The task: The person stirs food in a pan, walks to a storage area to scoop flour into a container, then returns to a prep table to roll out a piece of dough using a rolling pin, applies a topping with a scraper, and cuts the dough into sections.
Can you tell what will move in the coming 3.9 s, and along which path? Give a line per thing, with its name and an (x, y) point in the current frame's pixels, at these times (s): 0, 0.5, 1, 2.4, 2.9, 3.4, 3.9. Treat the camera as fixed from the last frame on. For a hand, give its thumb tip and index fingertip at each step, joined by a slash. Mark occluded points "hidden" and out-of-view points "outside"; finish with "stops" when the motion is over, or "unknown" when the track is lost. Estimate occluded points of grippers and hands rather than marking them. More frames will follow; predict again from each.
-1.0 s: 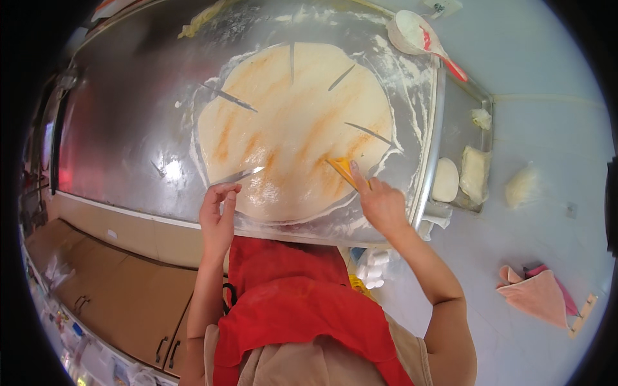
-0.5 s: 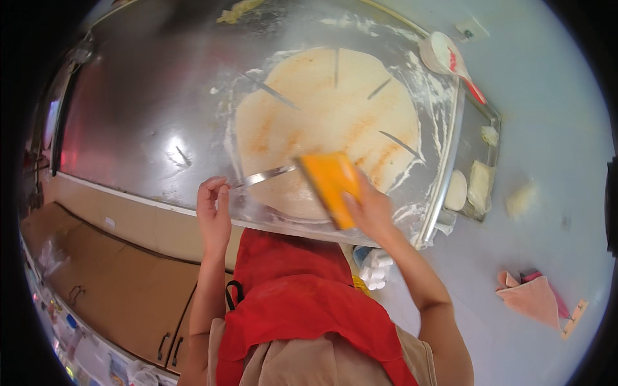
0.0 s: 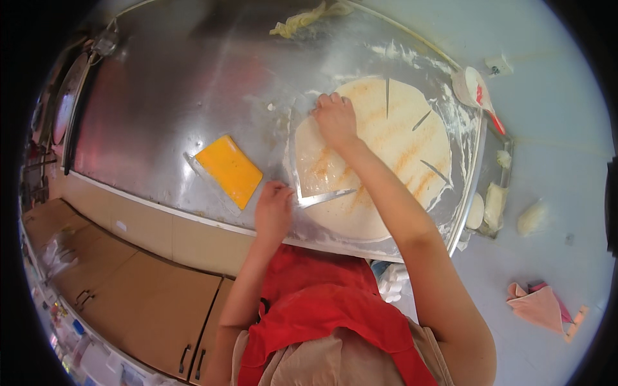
flat dough sheet with orange topping: (375, 156) (373, 159) (372, 162) (373, 182) (367, 184) (357, 182) (365, 187)
left hand: (290, 198)/(288, 193) (339, 193)/(335, 190) (335, 118)/(334, 111) (416, 118)/(414, 111) (380, 126)/(383, 117) (417, 212)/(416, 208) (321, 214)/(325, 206)
right hand: (316, 118)/(316, 118) (344, 114)/(344, 112) (383, 85)/(378, 79) (444, 163)/(446, 160) (414, 204)/(417, 198) (434, 181)/(436, 180) (382, 161)/(384, 140)

